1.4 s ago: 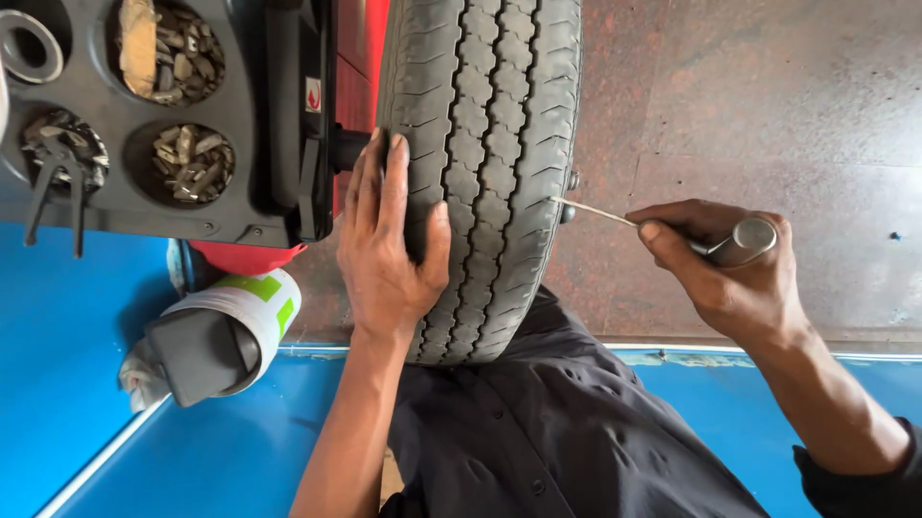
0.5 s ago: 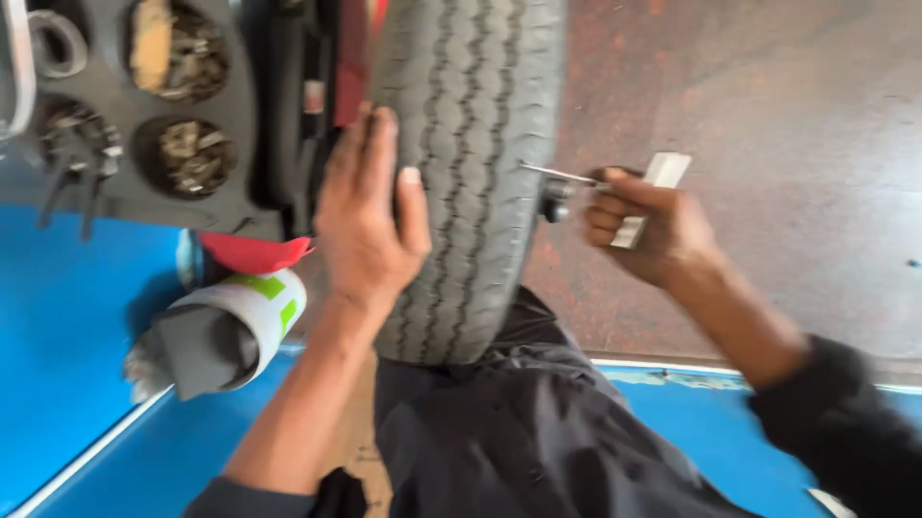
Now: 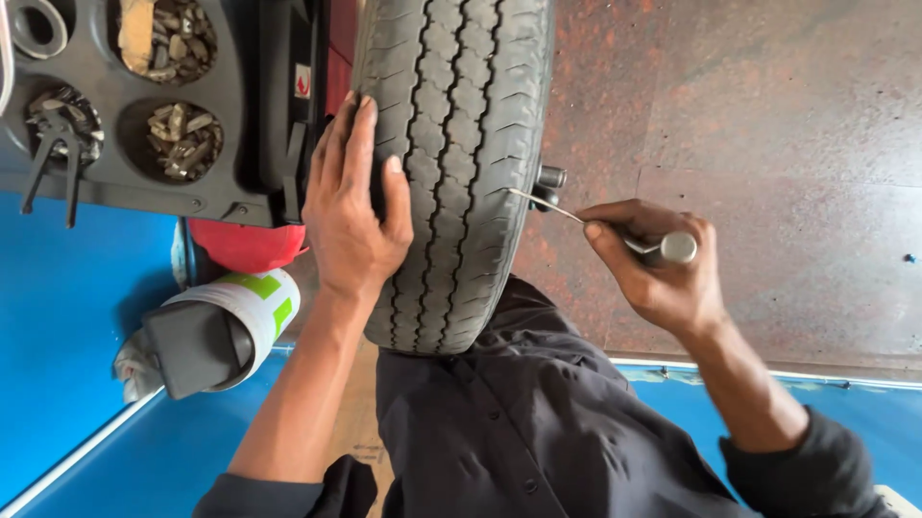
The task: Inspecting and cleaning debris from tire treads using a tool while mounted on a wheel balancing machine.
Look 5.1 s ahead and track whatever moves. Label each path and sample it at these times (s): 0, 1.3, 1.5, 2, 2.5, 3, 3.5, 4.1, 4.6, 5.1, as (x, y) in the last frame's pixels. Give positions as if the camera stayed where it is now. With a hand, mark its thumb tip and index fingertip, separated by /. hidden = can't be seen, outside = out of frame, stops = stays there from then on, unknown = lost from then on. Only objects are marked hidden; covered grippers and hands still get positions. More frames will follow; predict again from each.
car tire: (449, 161) (442, 183) (456, 196) (454, 200) (460, 180) (464, 198) (456, 202) (420, 171) (443, 153) (457, 225)
metal T-handle pick tool: (627, 239) (650, 240) (635, 313) (577, 309) (599, 291) (612, 239) (606, 270) (575, 249) (587, 244) (610, 251)
left hand: (389, 162)/(365, 102) (374, 142)/(357, 92) (382, 124)/(367, 75) (369, 113)/(329, 104) (374, 126)/(336, 113) (405, 46)/(368, 67) (413, 256)/(366, 210) (404, 241)/(359, 199) (413, 259)/(370, 213) (419, 270)/(380, 241)
right hand: (597, 224)/(590, 212) (670, 239)/(656, 233) (622, 323)/(600, 291) (571, 300)/(556, 276) (576, 274)/(557, 271) (585, 238)/(584, 217) (588, 266)/(579, 252) (579, 238)/(544, 217) (571, 243)/(566, 242) (599, 254)/(575, 245)

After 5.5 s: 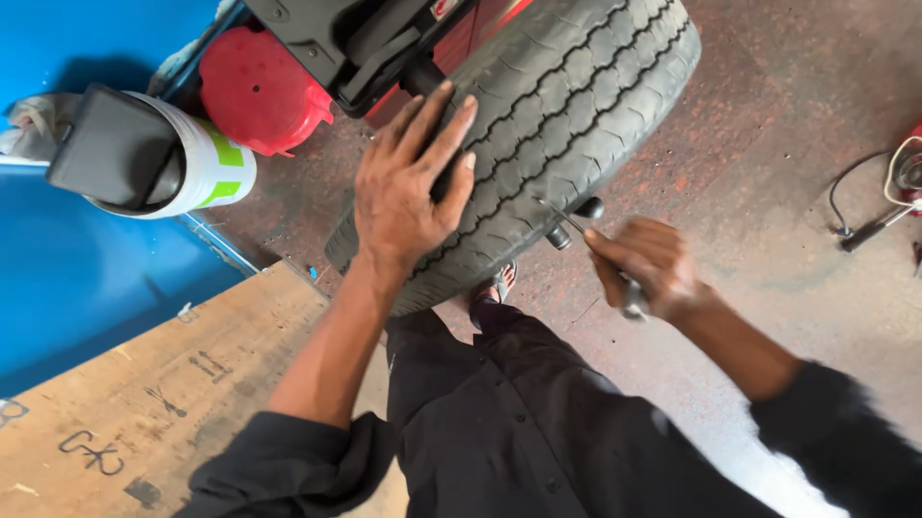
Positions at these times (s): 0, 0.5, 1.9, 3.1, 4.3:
car tire: (526, 141) (522, 167) (503, 145) (520, 149) (515, 164)
metal T-handle pick tool: (608, 262) (597, 316) (638, 262) (628, 255) (619, 338)
left hand: (471, 159)/(471, 103) (512, 119)/(506, 56) (461, 124)/(435, 85) (462, 125)/(445, 90) (457, 297)/(365, 212)
right hand: (597, 245)/(590, 236) (582, 305)/(574, 287) (613, 255)/(601, 234) (609, 259)/(594, 238) (589, 327)/(595, 299)

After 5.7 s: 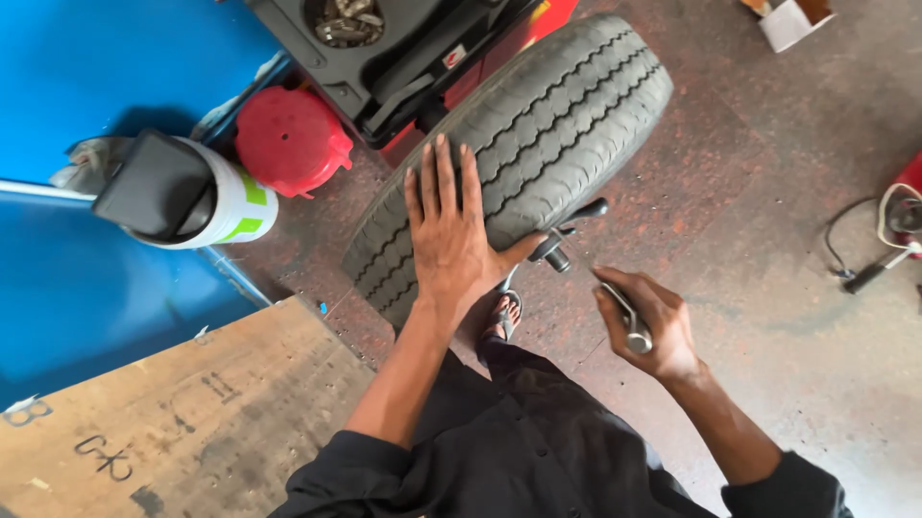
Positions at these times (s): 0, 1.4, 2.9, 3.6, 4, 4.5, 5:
car tire: (516, 165) (499, 174) (502, 158) (503, 175) (481, 198) (469, 194) (462, 151)
metal T-handle pick tool: (619, 302) (643, 239) (654, 247) (634, 236) (669, 261) (588, 182) (587, 103)
left hand: (543, 243)/(459, 146) (533, 253)/(484, 169) (531, 243)/(485, 173) (541, 244)/(494, 169) (540, 244)/(486, 167) (502, 253)/(467, 197) (474, 196)/(416, 141)
right hand: (599, 291)/(600, 267) (638, 233)/(611, 216) (637, 241)/(608, 225) (615, 240)/(603, 218) (645, 238)/(648, 211) (575, 181)/(573, 156) (574, 107)/(563, 96)

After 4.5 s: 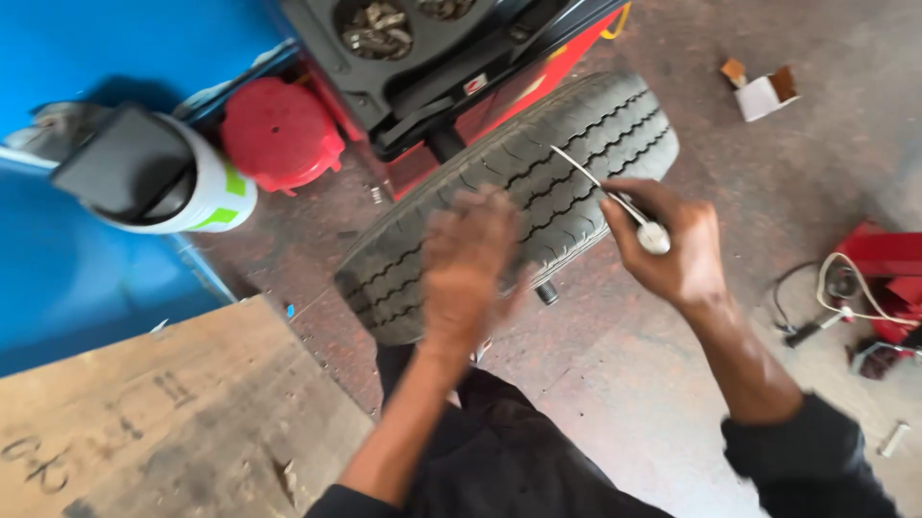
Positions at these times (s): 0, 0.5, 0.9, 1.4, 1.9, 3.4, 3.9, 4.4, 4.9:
car tire: (507, 201) (502, 158) (471, 143) (499, 176) (501, 193) (538, 163) (530, 165) (526, 161) (512, 153)
metal T-handle pick tool: (625, 206) (631, 130) (571, 121) (640, 210) (558, 237) (676, 221) (600, 274) (584, 285) (616, 213)
left hand: (529, 263)/(507, 204) (507, 204)/(459, 141) (509, 211)/(463, 148) (496, 256)/(453, 194) (462, 268)/(416, 208) (575, 239)/(555, 160) (431, 285)/(389, 197) (475, 233)/(444, 134) (485, 202)/(462, 127)
right hand: (613, 204)/(613, 179) (618, 133)/(606, 120) (612, 100)/(612, 110) (623, 208)/(616, 198) (551, 238)/(536, 203) (662, 201)/(675, 184) (590, 269)/(603, 242) (574, 276)/(585, 256) (617, 211)/(616, 197)

